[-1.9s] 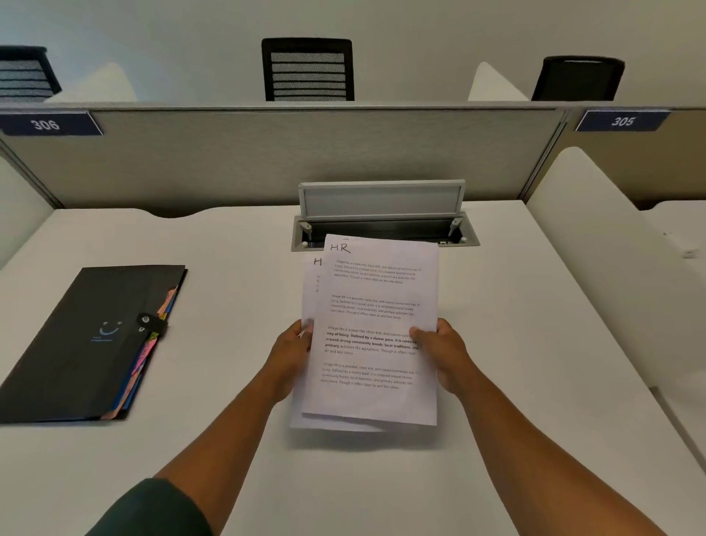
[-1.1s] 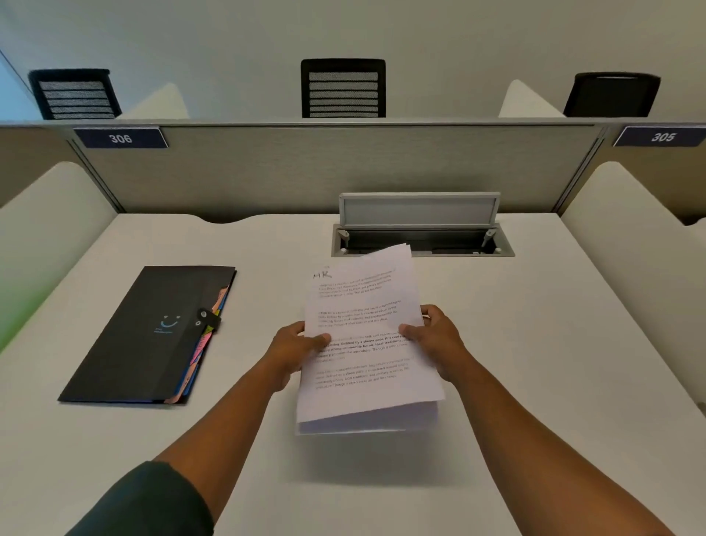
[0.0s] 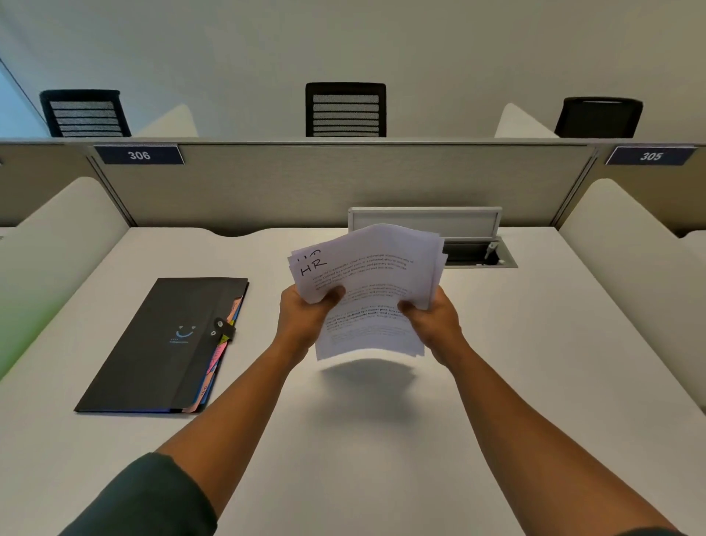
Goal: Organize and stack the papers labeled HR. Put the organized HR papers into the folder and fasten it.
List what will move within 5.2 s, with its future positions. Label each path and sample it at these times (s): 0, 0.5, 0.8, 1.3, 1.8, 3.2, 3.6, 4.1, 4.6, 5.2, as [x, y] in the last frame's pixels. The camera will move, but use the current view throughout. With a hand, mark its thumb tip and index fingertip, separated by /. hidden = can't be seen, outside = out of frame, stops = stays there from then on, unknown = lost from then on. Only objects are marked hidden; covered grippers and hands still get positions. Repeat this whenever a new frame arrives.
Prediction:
stack of white HR papers: [368, 296] [371, 313] [372, 314] [367, 320] [342, 324] [278, 335] [276, 337] [273, 336] stops
black smiley-face folder: [169, 343] [169, 343] [169, 343] [169, 343] [169, 343] [167, 340] [164, 340] [157, 336] [159, 340] [155, 336]
left hand: [341, 290]/[336, 272] [344, 292]/[340, 276] [344, 290]/[339, 274] [335, 306]/[336, 295] [307, 317]/[308, 311] [212, 353]/[198, 339] [210, 345]/[209, 330] [207, 354]/[184, 313] [194, 354]/[203, 326] [203, 358]/[182, 324]
right hand: [395, 298]/[407, 283] [399, 306]/[406, 292] [399, 302]/[410, 285] [405, 329]/[406, 312] [384, 330]/[384, 318] [312, 336]/[314, 327] [312, 336]/[313, 326] [309, 338]/[310, 328] [311, 340]/[313, 330] [306, 340]/[308, 330]

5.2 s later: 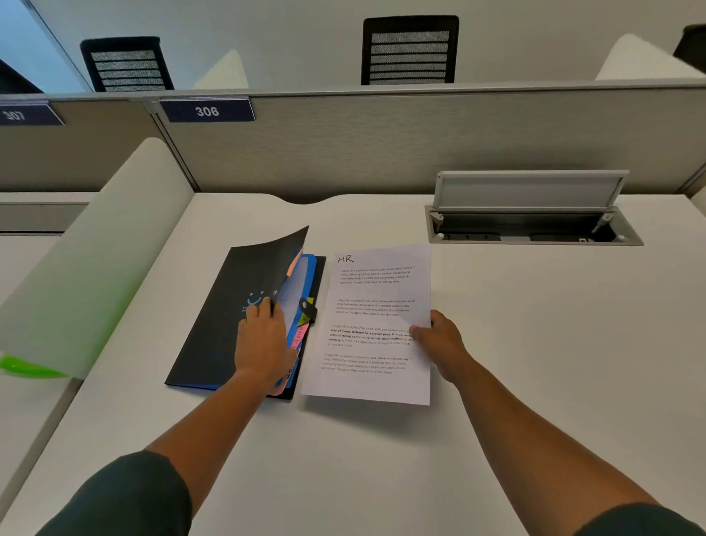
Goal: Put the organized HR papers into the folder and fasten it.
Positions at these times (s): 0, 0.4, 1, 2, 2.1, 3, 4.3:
stack of white HR papers: [373, 324] [376, 323] [368, 315] [304, 307] [301, 307] [282, 334] hidden
black smiley-face folder: [246, 316] [244, 315] [245, 315] [225, 311] [224, 309] [233, 305] [254, 307]
left hand: [302, 344]/[277, 306] [296, 345]/[273, 302] [276, 341]/[275, 302] [274, 330]/[267, 292] [276, 330]/[268, 292] [276, 328]/[273, 298] [316, 336]/[311, 313]
right hand: [415, 329]/[414, 317] [418, 329]/[418, 318] [409, 322]/[409, 309] [327, 306]/[327, 296] [317, 307]/[319, 297] [291, 313]/[289, 316] [321, 313]/[322, 302]

